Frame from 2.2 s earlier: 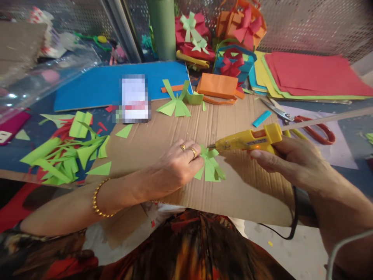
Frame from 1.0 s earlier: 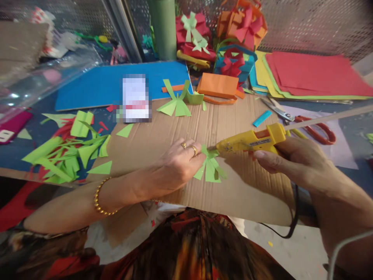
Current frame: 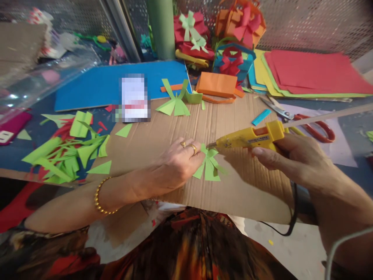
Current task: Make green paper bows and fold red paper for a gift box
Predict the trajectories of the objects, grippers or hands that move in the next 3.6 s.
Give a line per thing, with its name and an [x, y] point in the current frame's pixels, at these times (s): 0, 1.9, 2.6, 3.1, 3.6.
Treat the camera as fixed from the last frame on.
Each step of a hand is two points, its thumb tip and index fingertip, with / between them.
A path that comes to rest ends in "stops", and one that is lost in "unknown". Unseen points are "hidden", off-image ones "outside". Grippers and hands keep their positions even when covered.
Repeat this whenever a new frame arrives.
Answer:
yellow hot glue gun: [255, 138] [258, 140] [251, 144] [251, 144] [258, 142]
right hand: [251, 149]/[266, 160] [254, 153]/[267, 162] [252, 156]/[274, 165] [251, 157]/[278, 167] [253, 156]/[270, 165]

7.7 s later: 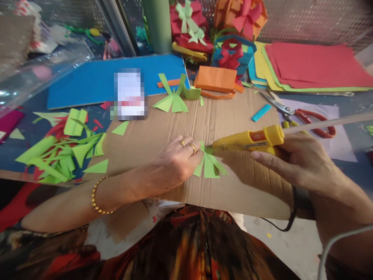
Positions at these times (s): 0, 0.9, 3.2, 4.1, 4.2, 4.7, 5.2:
yellow hot glue gun: [254, 140] [256, 141] hidden [253, 149] [252, 149] [256, 149] [270, 128]
green paper bow: [207, 160] [207, 160] [207, 159] [205, 159] [206, 159] [206, 159] [201, 155]
left hand: [199, 153]/[195, 160] [198, 153]/[194, 160] [201, 157]/[196, 158] [197, 155]/[194, 159] [196, 154]/[194, 159] [199, 155]/[195, 158] [191, 133]/[191, 135]

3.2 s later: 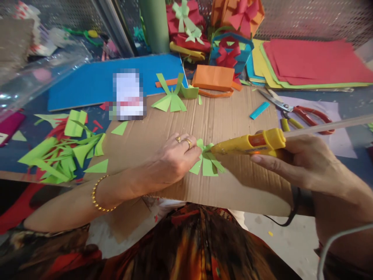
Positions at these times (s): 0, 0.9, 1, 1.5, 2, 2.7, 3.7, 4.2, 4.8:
yellow hot glue gun: hidden [250, 146] [249, 146] [253, 146] [267, 125] [254, 143] [234, 148] [239, 148] [235, 147]
green paper bow: [206, 158] [204, 158] [204, 158] [205, 157] [198, 154] stops
left hand: [199, 155]/[195, 156] [195, 153]/[192, 158] [195, 153]/[192, 158] [198, 153]/[194, 157] [189, 132]/[189, 133] [189, 139]/[187, 142] [181, 141]/[183, 143] stops

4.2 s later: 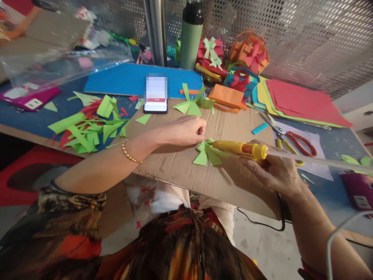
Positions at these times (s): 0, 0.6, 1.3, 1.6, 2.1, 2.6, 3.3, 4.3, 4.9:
yellow hot glue gun: [245, 149] [241, 149] [247, 148] [241, 147] [245, 149] [243, 150] [257, 149] [277, 141] [287, 136]
green paper bow: [207, 152] [207, 152] [207, 152] [207, 152] [207, 152] [207, 152] [207, 152] [207, 152] [210, 145]
left hand: [194, 139]/[196, 140] [195, 139]/[197, 140] [194, 140]/[197, 140] [195, 139]/[197, 140] [194, 139]/[196, 140] [196, 139]/[197, 140] [198, 136]/[198, 139] [205, 124]/[202, 126] [217, 156]/[215, 153]
right hand: [240, 158]/[244, 161] [236, 158]/[240, 160] [240, 157]/[246, 160] [237, 156]/[242, 159] [237, 157]/[244, 159] [237, 159]/[240, 159] [249, 157]/[255, 164] [266, 152]/[258, 145] [281, 147]/[281, 150]

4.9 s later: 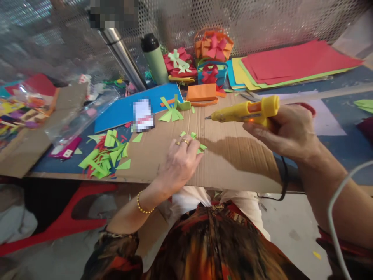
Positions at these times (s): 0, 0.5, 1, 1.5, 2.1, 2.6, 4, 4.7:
yellow hot glue gun: [248, 113] [247, 114] [244, 118] [242, 119] [223, 132] [209, 116] [203, 132] [209, 132]
green paper bow: [194, 142] [194, 142] [192, 144] [194, 147] [189, 142] [183, 141] [182, 144] [184, 145]
left hand: [200, 149]/[198, 148] [199, 143]/[197, 127] [185, 138]/[187, 134] [193, 142]/[194, 144] [181, 138]/[182, 139] [175, 133]/[177, 136] [177, 131]/[184, 134] [175, 133]/[186, 136]
right hand: [244, 124]/[251, 126] [242, 127]/[245, 127] [239, 130]/[255, 136] [238, 131]/[257, 136] [222, 140]/[238, 146] [207, 128]/[215, 127] [199, 141]/[223, 146] [206, 142]/[223, 147]

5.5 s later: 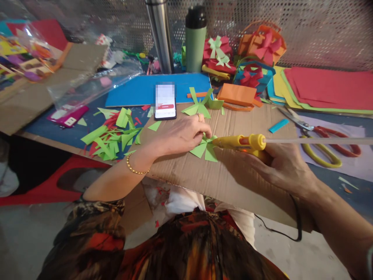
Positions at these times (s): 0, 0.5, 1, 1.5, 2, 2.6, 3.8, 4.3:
left hand: [199, 133]/[208, 140] [198, 135]/[204, 143] [198, 134]/[206, 141] [195, 133]/[207, 140] [196, 126]/[205, 132] [196, 127]/[205, 134] stops
right hand: [237, 154]/[265, 164] [239, 152]/[267, 164] [239, 150]/[264, 163] [240, 150]/[268, 163] [238, 150]/[255, 161] [240, 150]/[264, 161] [237, 150]/[259, 160] [237, 149]/[262, 160]

